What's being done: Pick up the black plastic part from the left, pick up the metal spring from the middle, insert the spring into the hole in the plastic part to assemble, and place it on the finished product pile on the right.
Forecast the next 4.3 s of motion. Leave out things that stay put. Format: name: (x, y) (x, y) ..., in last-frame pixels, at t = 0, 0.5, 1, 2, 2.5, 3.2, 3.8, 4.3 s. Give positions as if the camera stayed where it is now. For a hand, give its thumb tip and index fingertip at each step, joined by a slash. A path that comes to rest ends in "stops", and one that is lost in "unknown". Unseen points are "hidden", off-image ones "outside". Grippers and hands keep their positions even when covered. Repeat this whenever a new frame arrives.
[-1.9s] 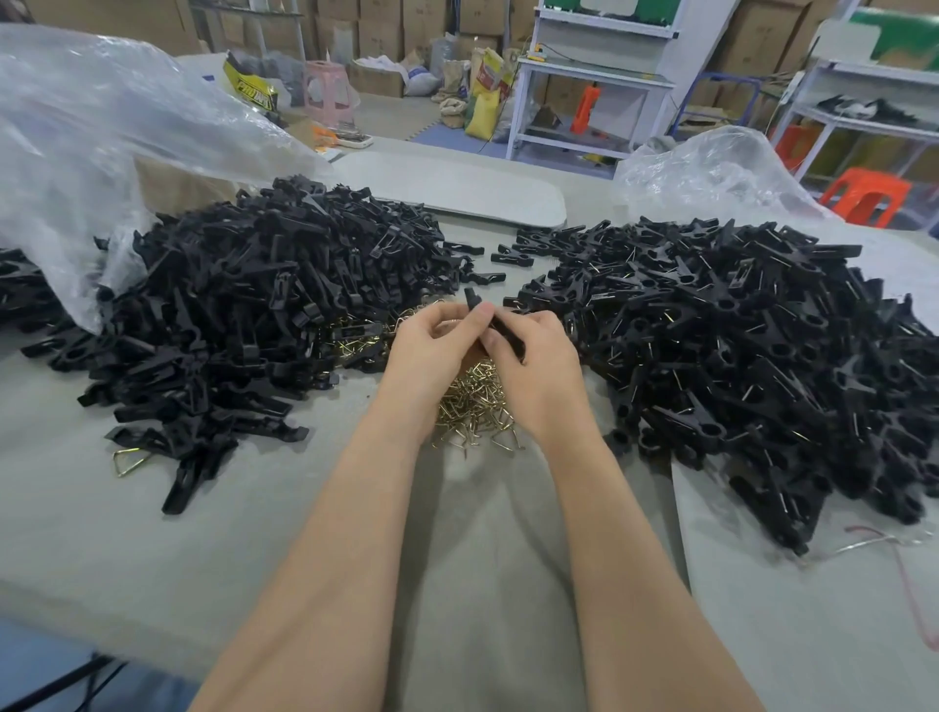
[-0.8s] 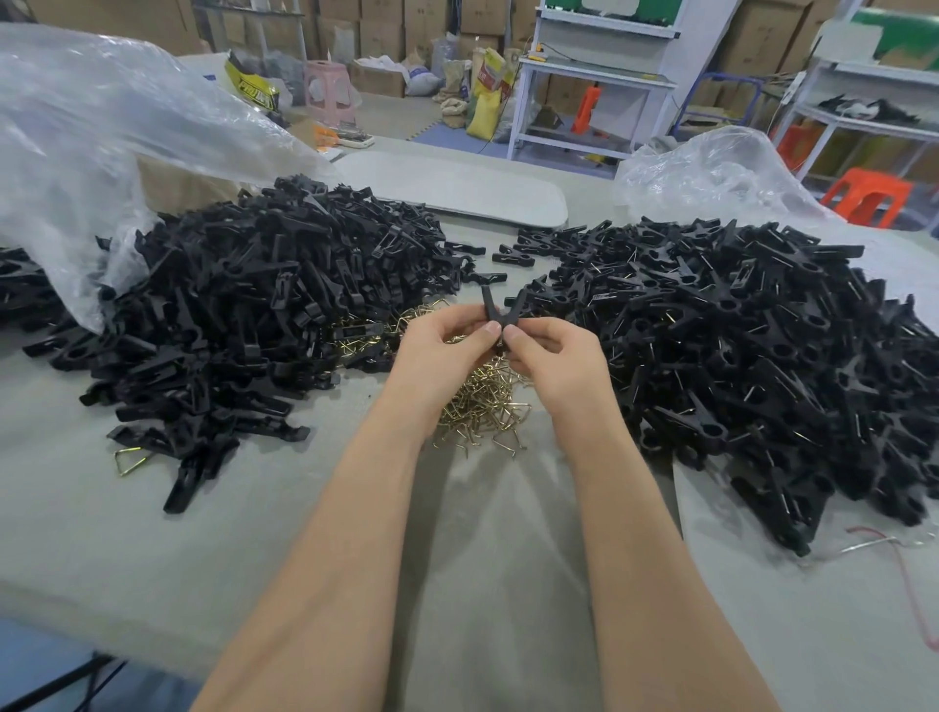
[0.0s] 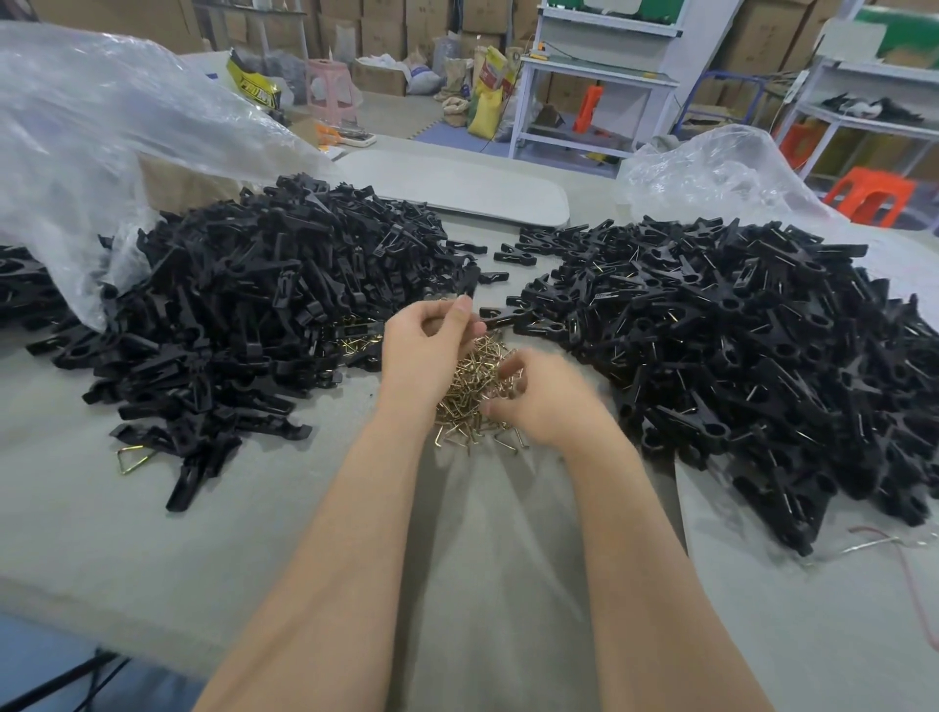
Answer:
black plastic clip: (467, 285) (453, 289) (475, 316) (499, 335) (507, 345) (517, 358) (521, 366) (541, 348)
brass wire spring: hidden (503, 344) (519, 336) (525, 326) (528, 345) (532, 354) (536, 362) (552, 337)
left hand: (465, 296)/(469, 307) (450, 293)/(460, 305) (479, 325)/(470, 314) (485, 347)/(491, 326) (494, 359)/(507, 336) (513, 376)/(523, 353) (514, 383)/(524, 360) (535, 366)/(545, 340)
right hand: (481, 396)/(498, 368) (509, 337)/(521, 377) (530, 335)/(514, 333) (528, 327)/(530, 340) (533, 334)/(535, 353) (533, 350)/(540, 369) (532, 358)/(546, 375) (547, 327)/(501, 359)

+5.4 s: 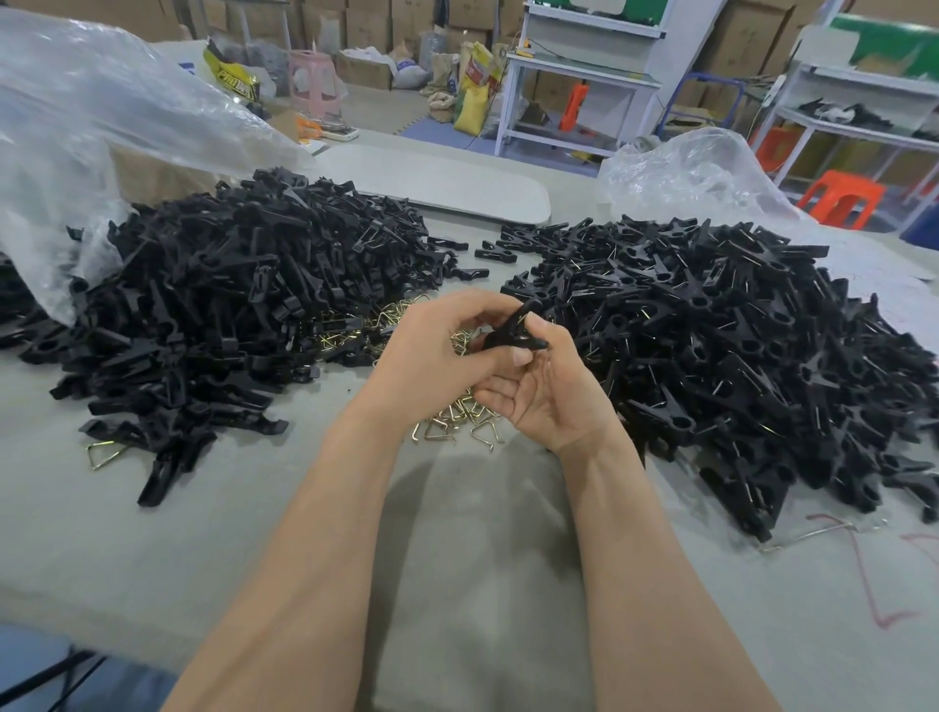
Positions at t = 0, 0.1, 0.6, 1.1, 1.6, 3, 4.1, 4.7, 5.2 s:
black plastic clip: (512, 333) (511, 331) (502, 335) (489, 353) (439, 300) (483, 319) (491, 342) (494, 337) (521, 338)
brass wire spring: (524, 323) (521, 326) (509, 338) (498, 349) hidden (506, 319) (519, 321) (513, 328) (533, 328)
left hand: (522, 353)/(535, 306) (523, 353)/(532, 302) (507, 353)/(512, 322) (494, 368)/(493, 348) (451, 308)/(435, 294) (482, 342)/(477, 333) (485, 355)/(487, 338) (489, 353)/(487, 334) (514, 357)/(515, 332)
right hand: (519, 318)/(472, 347) (518, 316)/(470, 348) (502, 314)/(467, 344) (498, 338)/(493, 354) (493, 352)/(488, 339) (509, 321)/(508, 310) (528, 320)/(527, 320) (517, 326)/(520, 348) (529, 316)/(496, 335)

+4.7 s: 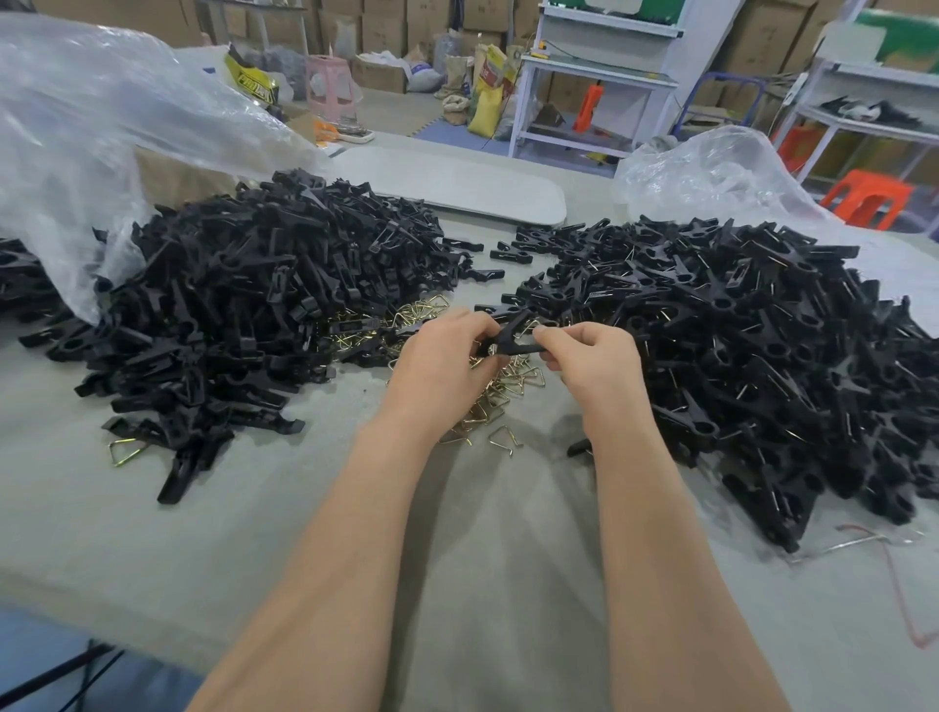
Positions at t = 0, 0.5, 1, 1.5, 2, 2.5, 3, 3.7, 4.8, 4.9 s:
black plastic clip: (511, 339) (539, 340) (546, 346) (531, 349) hidden hidden hidden hidden hidden hidden
brass wire spring: (530, 330) (551, 330) (557, 334) hidden hidden hidden hidden hidden hidden hidden
black plastic clip: hidden hidden hidden hidden hidden (421, 335) (466, 252) (474, 298) (491, 298) (493, 294)
left hand: (505, 355)/(504, 336) (531, 360)/(533, 334) (541, 361)/(549, 329) (537, 364)/(544, 329) (409, 286)/(397, 260) (405, 348)/(400, 327) (458, 276)/(472, 280) (469, 321)/(478, 307) (485, 305)/(488, 305) (488, 305)/(488, 305)
right hand: (534, 328)/(537, 350) (548, 318)/(513, 337) (553, 316)/(495, 356) (541, 316)/(486, 345) (612, 243)/(599, 263) (478, 365)/(465, 352) (481, 310)/(476, 289) (522, 293)/(540, 281) (505, 312)/(494, 299) (500, 315)/(504, 297)

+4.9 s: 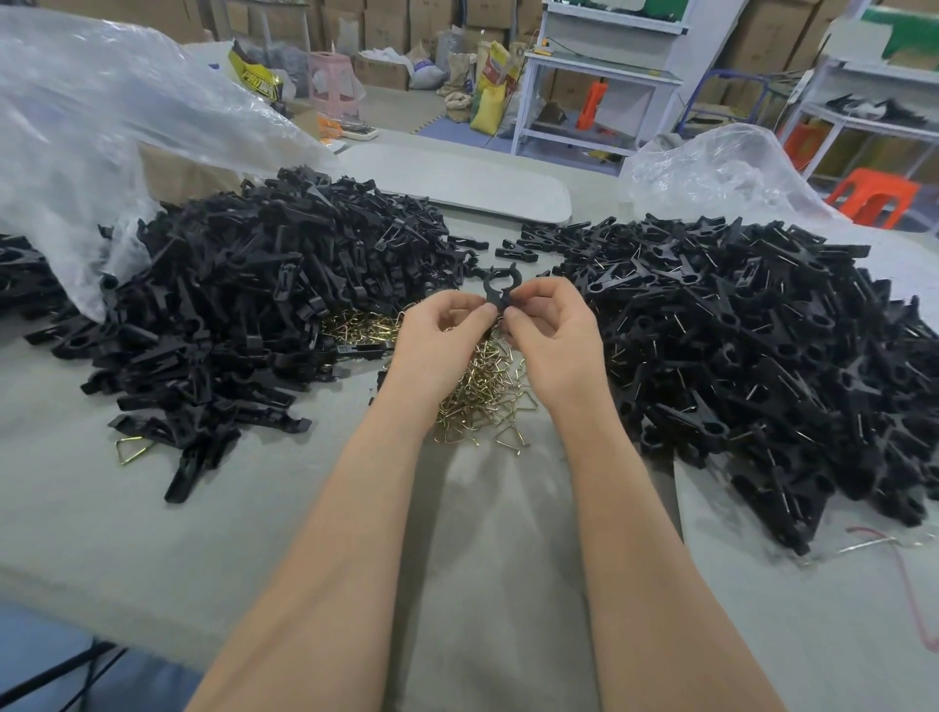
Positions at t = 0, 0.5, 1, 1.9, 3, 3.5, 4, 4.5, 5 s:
black plastic clip: (500, 292) (499, 292) (500, 296) (410, 289) (468, 297) (485, 313) (504, 326) (540, 336) (538, 335)
brass wire spring: hidden hidden hidden (485, 343) (496, 319) (525, 307) (525, 320) (552, 324) (552, 324)
left hand: (495, 304)/(496, 303) (500, 306)/(498, 304) (496, 307)/(498, 311) (417, 272)/(423, 288) (470, 313)/(463, 297) (473, 327)/(477, 307) (485, 333)/(496, 309) (529, 358)/(539, 334) (546, 350)/(554, 316)
right hand: (508, 313)/(512, 296) (515, 311)/(507, 286) (516, 308)/(508, 290) (488, 338)/(491, 368) (513, 322)/(496, 316) (534, 299)/(534, 298) (532, 308)/(530, 312) (548, 314)/(514, 340) (542, 297)/(485, 331)

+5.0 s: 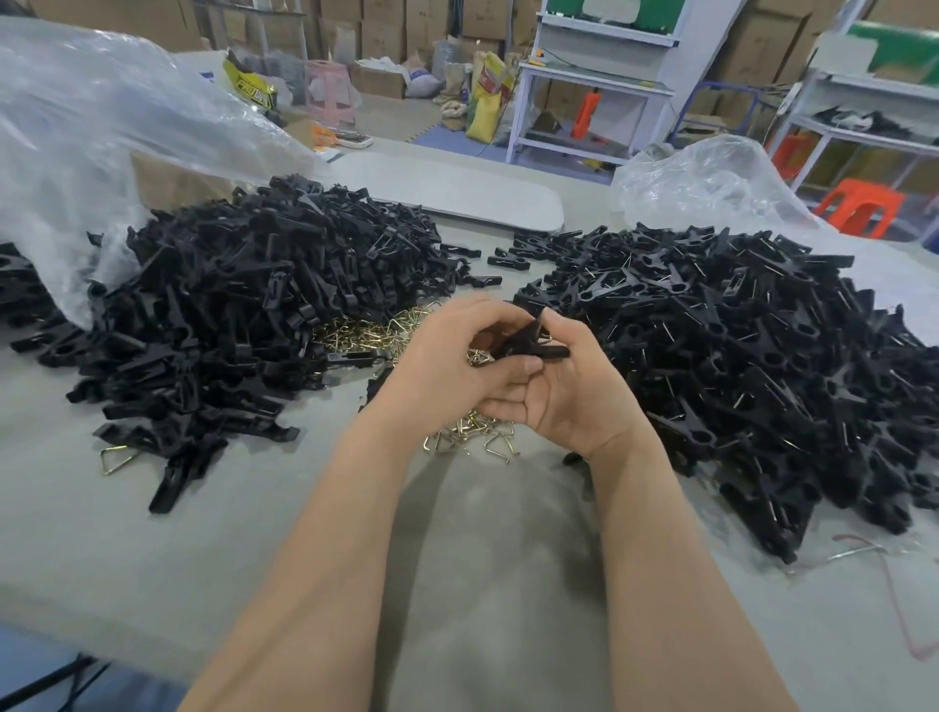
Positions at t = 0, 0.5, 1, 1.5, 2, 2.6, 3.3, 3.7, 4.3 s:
black plastic clip: (527, 344) (532, 331) (533, 335) (531, 339) (579, 270) hidden hidden hidden hidden
left hand: (535, 359)/(542, 325) (540, 359)/(541, 318) (541, 360)/(545, 319) (550, 357)/(548, 321) (498, 324)/(492, 272) (352, 339)/(365, 309) (470, 329)/(479, 325) (470, 327)/(476, 309) (465, 324)/(470, 310)
right hand: (530, 306)/(474, 340) (544, 300)/(471, 347) (540, 310)/(472, 352) (535, 314)/(479, 344) (593, 270)/(574, 296) (393, 386)/(393, 370) (484, 322)/(504, 305) (497, 328)/(488, 304) (499, 321)/(500, 299)

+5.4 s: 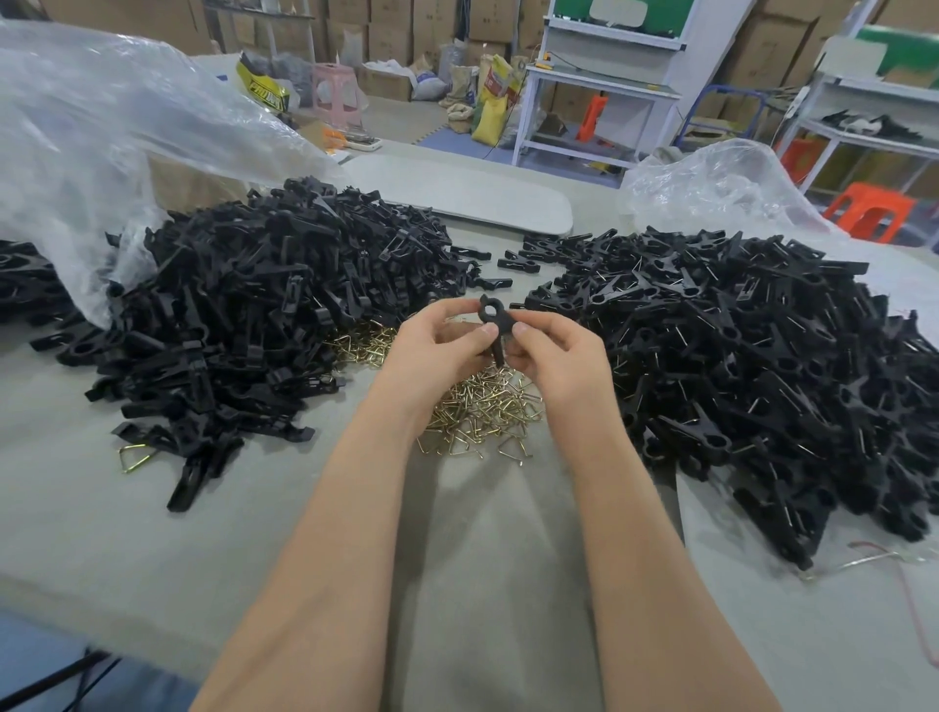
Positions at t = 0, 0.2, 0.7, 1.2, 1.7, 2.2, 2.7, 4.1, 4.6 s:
black plastic clip: (496, 323) (505, 328) (428, 285) (453, 288) (457, 288) (513, 334) (520, 345) hidden hidden
brass wire spring: hidden hidden (475, 388) (496, 338) (538, 315) (535, 330) (535, 344) hidden hidden
left hand: (492, 327)/(490, 302) (512, 328)/(521, 304) (427, 289)/(433, 290) (451, 295)/(458, 301) (468, 301)/(466, 301) (496, 343)/(506, 317) (509, 355)/(519, 326) (335, 281)/(338, 266) (330, 279)/(333, 260)
right hand: (517, 328)/(502, 314) (517, 322)/(510, 314) (471, 384)/(471, 375) (504, 335)/(502, 334) (546, 311)/(541, 312) (539, 314)/(539, 326) (535, 328)/(536, 340) (489, 288)/(503, 258) (382, 335)/(383, 323)

